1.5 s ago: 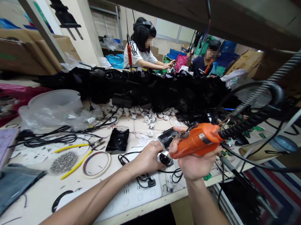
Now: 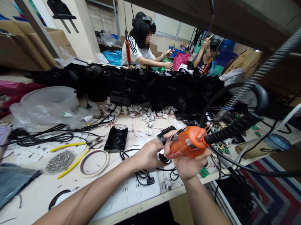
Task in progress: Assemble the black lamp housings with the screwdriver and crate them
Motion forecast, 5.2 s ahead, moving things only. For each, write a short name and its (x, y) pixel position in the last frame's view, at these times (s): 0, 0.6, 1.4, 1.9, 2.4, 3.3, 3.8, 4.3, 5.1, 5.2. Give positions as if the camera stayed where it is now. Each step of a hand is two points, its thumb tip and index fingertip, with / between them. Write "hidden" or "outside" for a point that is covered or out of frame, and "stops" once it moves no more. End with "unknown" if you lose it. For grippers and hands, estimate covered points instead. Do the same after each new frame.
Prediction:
yellow-handled cutting pliers: (80, 151) (80, 151) (69, 160) (64, 154) (58, 148) (60, 135) outside outside (136, 164) (136, 164)
left hand: (163, 163)/(166, 159) (162, 162)/(165, 157) (83, 146)/(86, 150) unknown
right hand: (207, 151)/(173, 139) (214, 150)/(175, 138) (203, 146)/(178, 138) (208, 147)/(178, 138) (211, 146)/(176, 137) (211, 148)/(172, 135) (209, 142)/(173, 134) (211, 145)/(170, 136) (213, 144)/(172, 135) (213, 143)/(173, 136)

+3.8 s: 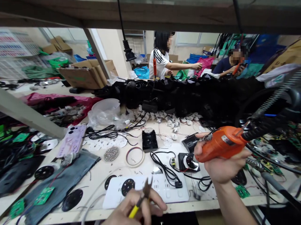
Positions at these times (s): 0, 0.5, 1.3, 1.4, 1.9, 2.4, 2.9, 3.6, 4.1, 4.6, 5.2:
orange electric screwdriver: (221, 144) (219, 146) (224, 145) (224, 145) (224, 146) (226, 146) (222, 145) (227, 144) (225, 144) (225, 145) (227, 146)
yellow-handled cutting pliers: (140, 201) (128, 193) (170, 159) (171, 159) (174, 160) (177, 161) (177, 160) (167, 154) (125, 140) (128, 142) (128, 142)
left hand: outside (136, 217)/(139, 206) (159, 163)/(173, 152) (158, 163)/(172, 152) (161, 163)/(177, 155) (168, 163)/(180, 154) (168, 163)/(178, 155) (155, 157)/(171, 147) (125, 146)/(126, 135) (193, 177)/(191, 155) (196, 173)/(193, 158)
right hand: (247, 147)/(203, 137) (249, 150)/(201, 138) (252, 149)/(202, 138) (252, 149)/(203, 139) (248, 149)/(206, 138) (251, 149)/(205, 139) (247, 149)/(207, 140) (260, 151)/(208, 138) (250, 146)/(207, 138) (255, 150)/(206, 137) (258, 155)/(209, 139)

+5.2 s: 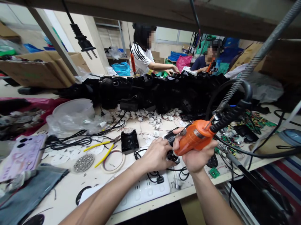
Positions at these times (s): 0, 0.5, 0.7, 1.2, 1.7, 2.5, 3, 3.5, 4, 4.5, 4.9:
orange electric screwdriver: (194, 137) (210, 142) (205, 139) (208, 141) (218, 142) (223, 148) (208, 143) (209, 142) (201, 139) (198, 137) (219, 141)
shiny black round disc: (172, 156) (125, 161) (114, 193) hidden hidden hidden hidden hidden hidden hidden hidden
left hand: (176, 166)/(173, 153) (134, 171)/(135, 155) (120, 201)/(124, 180) (171, 162)/(172, 153) (186, 158)/(184, 156) (178, 159)/(179, 151) (170, 161)/(172, 152) (172, 157)/(173, 152) (172, 157)/(171, 154) (172, 157)/(172, 153) (167, 154)/(176, 146)
right hand: (217, 142)/(181, 133) (238, 145)/(194, 134) (232, 144)/(190, 135) (230, 142)/(192, 133) (239, 143)/(202, 134) (244, 151)/(204, 138) (228, 146)/(193, 136) (231, 146)/(192, 133) (216, 141)/(187, 133) (214, 138)/(184, 133) (245, 150)/(195, 132)

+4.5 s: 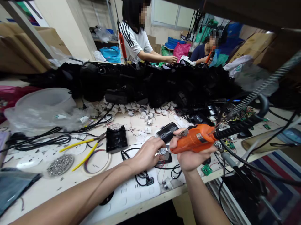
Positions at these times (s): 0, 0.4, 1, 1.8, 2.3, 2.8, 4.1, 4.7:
orange electric screwdriver: (194, 139) (220, 147) (178, 139) (207, 143) (217, 168) (189, 153) (205, 158) (202, 116)
left hand: (164, 156)/(164, 152) (159, 154)/(169, 145) (158, 158)/(152, 155) (157, 149)/(156, 152) (159, 152)/(163, 159) (165, 154)/(165, 157) (161, 180)/(159, 182) (167, 184)/(166, 192)
right hand: (214, 143)/(178, 134) (253, 162)/(191, 134) (199, 143)/(163, 133) (247, 155)/(184, 131) (248, 183)/(196, 153) (211, 165)/(173, 147) (234, 167)/(191, 146) (174, 183)/(171, 179)

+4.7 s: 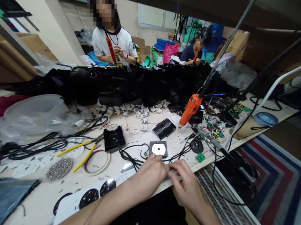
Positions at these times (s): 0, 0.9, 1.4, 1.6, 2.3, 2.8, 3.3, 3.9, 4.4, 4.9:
orange electric screwdriver: (190, 110) (190, 110) (190, 110) (190, 110) (190, 110) (190, 110) (193, 120) (227, 167) (234, 156) (203, 124)
small silver motor with wires: hidden (164, 150) (163, 149) (162, 149) (157, 149) (154, 149) (158, 147) stops
left hand: (164, 172)/(164, 180) (154, 162)/(155, 165) (150, 154)/(149, 157) (149, 154)/(148, 158) (147, 154)/(146, 158) (148, 154)/(147, 157) (154, 159)/(149, 158) (157, 165)/(154, 165) (165, 157)/(161, 161) (171, 150)/(167, 155)
right hand: (171, 171)/(168, 168) (167, 150)/(164, 152) (168, 151)/(161, 148) (170, 151)/(162, 150) (163, 148)/(158, 153) (163, 147)/(153, 147) (177, 121)/(185, 113) (192, 157)/(189, 147) (195, 155)/(189, 136) (229, 137)/(183, 116)

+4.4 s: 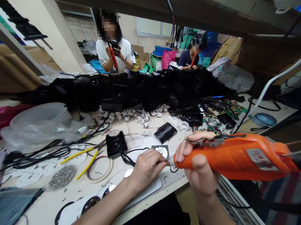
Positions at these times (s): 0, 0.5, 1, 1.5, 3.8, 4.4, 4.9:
orange electric screwdriver: (233, 157) (202, 125) (188, 126) (186, 126) (179, 131) (170, 130) (166, 127)
left hand: (168, 161)/(165, 165) (173, 154)/(170, 159) (158, 154)/(157, 156) (157, 153)/(158, 155) (159, 155)/(160, 146) (160, 155)/(164, 146) (161, 156)/(162, 147)
right hand: (197, 157)/(190, 139) (227, 139)/(184, 120) (207, 129)/(176, 123) (168, 131)/(171, 124) (157, 135)/(160, 131) (152, 134)/(157, 131) (153, 132)/(156, 128)

